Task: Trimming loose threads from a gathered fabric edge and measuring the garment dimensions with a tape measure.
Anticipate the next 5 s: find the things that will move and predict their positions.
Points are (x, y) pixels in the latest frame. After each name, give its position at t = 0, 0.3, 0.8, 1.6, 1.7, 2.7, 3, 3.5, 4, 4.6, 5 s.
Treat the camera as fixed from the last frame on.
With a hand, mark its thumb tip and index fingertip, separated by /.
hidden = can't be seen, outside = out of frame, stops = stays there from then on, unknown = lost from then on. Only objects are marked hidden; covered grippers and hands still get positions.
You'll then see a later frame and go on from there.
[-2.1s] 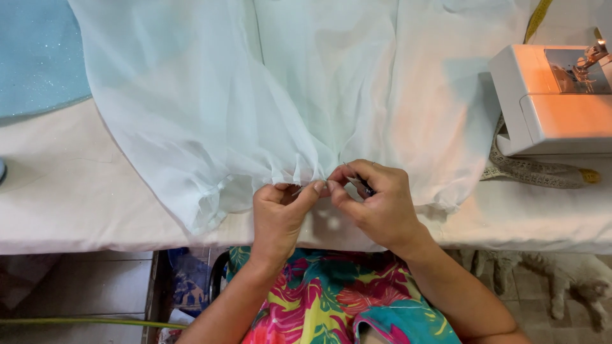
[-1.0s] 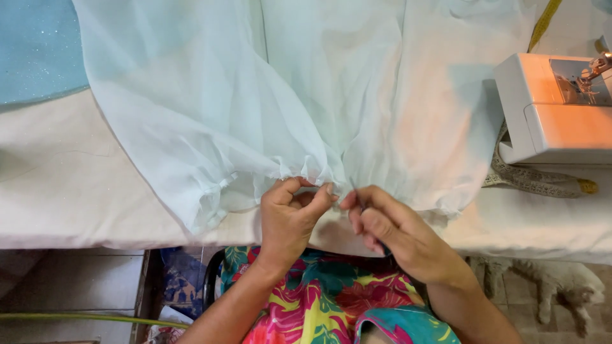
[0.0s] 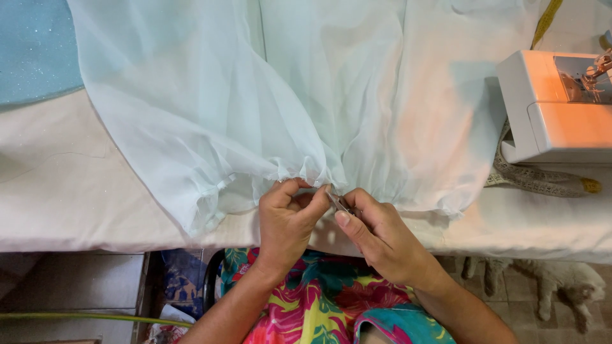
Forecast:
blue-handled thread snips: (348, 211) (348, 209) (343, 203) (342, 200) (342, 200) (381, 175) (371, 169) (378, 171) (378, 176) (371, 178) (366, 177)
right hand: (339, 213)/(340, 222) (340, 213)/(343, 221) (339, 207)/(345, 225) (339, 204)/(348, 223) (339, 204)/(348, 224) (342, 189)/(371, 174) (340, 187)/(360, 170) (340, 181)/(362, 169) (337, 185)/(362, 176) (333, 188)/(360, 177) (329, 186)/(352, 174)

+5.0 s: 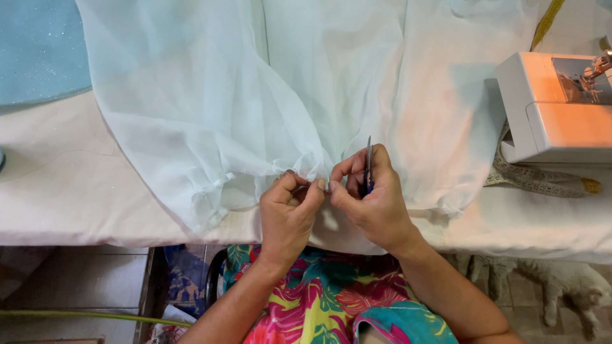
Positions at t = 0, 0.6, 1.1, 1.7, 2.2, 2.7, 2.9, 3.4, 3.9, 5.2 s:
pale blue sheer gathered garment: (303, 96) (304, 93) (307, 94) (305, 79) (301, 75) (297, 76) stops
blue-handled thread snips: (368, 173) (373, 180) (380, 153) (375, 115) (349, 172) (354, 167) (353, 166) (352, 166) (351, 166) (368, 160)
left hand: (321, 185)/(315, 191) (315, 172)/(321, 181) (321, 159)/(320, 162) (317, 140)/(325, 138) (311, 129)/(318, 136) stops
right hand: (332, 182)/(354, 170) (342, 180)/(363, 175) (343, 164)/(364, 154) (344, 111)/(350, 109) (336, 142)/(320, 167) (340, 136)/(330, 159) (337, 134)/(329, 158) (336, 133)/(328, 157) (335, 134)/(328, 158) (349, 126)/(341, 146)

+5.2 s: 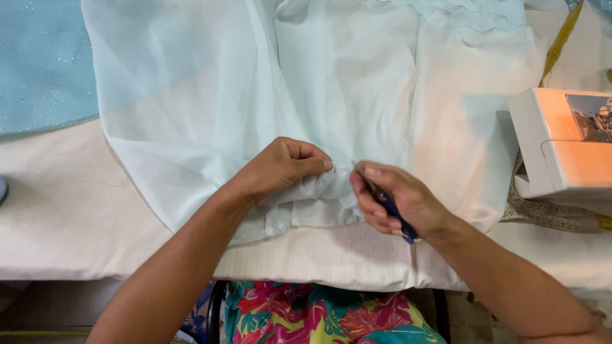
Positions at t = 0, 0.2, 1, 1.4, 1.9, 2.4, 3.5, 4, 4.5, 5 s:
blue-handled thread snips: (384, 201) (386, 168) (373, 167) (373, 169) (374, 167) (373, 166) (367, 207) stops
right hand: (366, 166)/(356, 184) (348, 182)/(367, 155) (342, 180)/(355, 159) (340, 179)/(354, 160) (343, 177)/(356, 158) (343, 176)/(355, 156) (348, 175)/(339, 202) stops

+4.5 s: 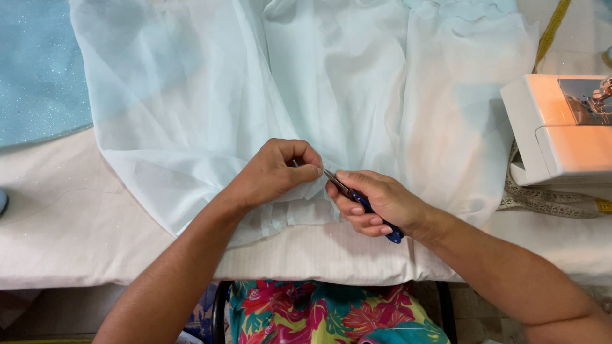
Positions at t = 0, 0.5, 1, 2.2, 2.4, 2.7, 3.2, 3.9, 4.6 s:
pale blue sheer gathered garment: (302, 113) (302, 113) (302, 113) (302, 114) (302, 114) (303, 116) (310, 129) (317, 131) (317, 144)
blue-handled thread snips: (361, 201) (359, 201) (358, 201) (371, 160) (373, 159) (377, 161) (401, 162) (393, 235) (407, 242)
left hand: (319, 174)/(321, 176) (319, 174)/(320, 177) (320, 175)/(320, 177) (315, 172)/(318, 175) (313, 175)/(317, 166) (307, 168)/(312, 156) (308, 162)/(315, 159) (233, 227)/(219, 204) (125, 243)/(133, 255)
right hand: (339, 170)/(332, 196) (339, 170)/(331, 196) (339, 172)/(334, 197) (340, 167)/(355, 150) (343, 166)/(357, 148) (345, 168)/(360, 149) (374, 155)/(382, 146) (368, 236)/(382, 218) (395, 227)/(400, 221)

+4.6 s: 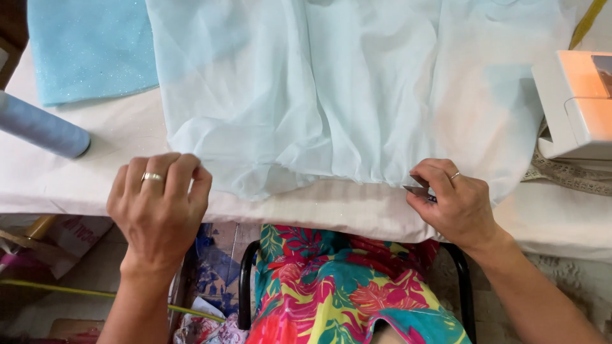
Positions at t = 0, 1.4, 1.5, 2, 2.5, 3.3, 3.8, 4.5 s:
pale blue sheer gathered garment: (349, 86) (340, 97) (340, 98) (337, 100) (337, 96) (323, 116) (328, 120) (333, 117)
blue-handled thread snips: (426, 194) (503, 206) (498, 204) (499, 209) (501, 214) (487, 231) (530, 219) (552, 219)
left hand: (186, 157)/(193, 166) (215, 180)/(213, 194) (213, 179)/(212, 191) (219, 178)/(220, 181) (221, 176)/(217, 179) (333, 256)/(334, 236) (349, 199)/(354, 236) (363, 194)/(353, 234)
right hand: (414, 183)/(420, 173) (473, 205)/(492, 181) (472, 197)/(489, 183) (494, 190)/(490, 187) (495, 193)/(489, 191) (462, 225)/(466, 212) (525, 228)/(510, 202) (593, 210)/(522, 196)

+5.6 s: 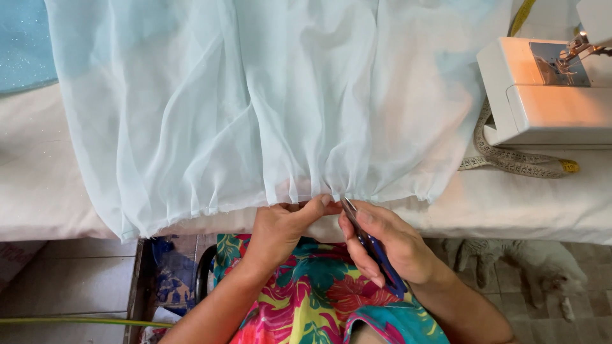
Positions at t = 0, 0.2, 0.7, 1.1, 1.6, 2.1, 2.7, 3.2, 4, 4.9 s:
blue-handled thread snips: (370, 244) (366, 241) (363, 241) (362, 241) (362, 241) (360, 240) (357, 239) (368, 244) (363, 241) (364, 240)
left hand: (329, 197)/(338, 204) (328, 196)/(330, 192) (329, 199)/(330, 204) (329, 197)/(330, 213) (329, 198)/(329, 214) (329, 198)/(329, 214) (331, 199)/(331, 220) (332, 199)/(333, 208) (331, 198)/(330, 209) (330, 197)/(332, 204)
right hand: (358, 211)/(348, 237) (350, 206)/(342, 234) (347, 207)/(340, 234) (346, 206)/(341, 234) (346, 206)/(341, 234) (346, 207)/(340, 233) (345, 205)/(338, 233) (359, 209)/(345, 234) (352, 206)/(341, 233) (351, 205)/(340, 234)

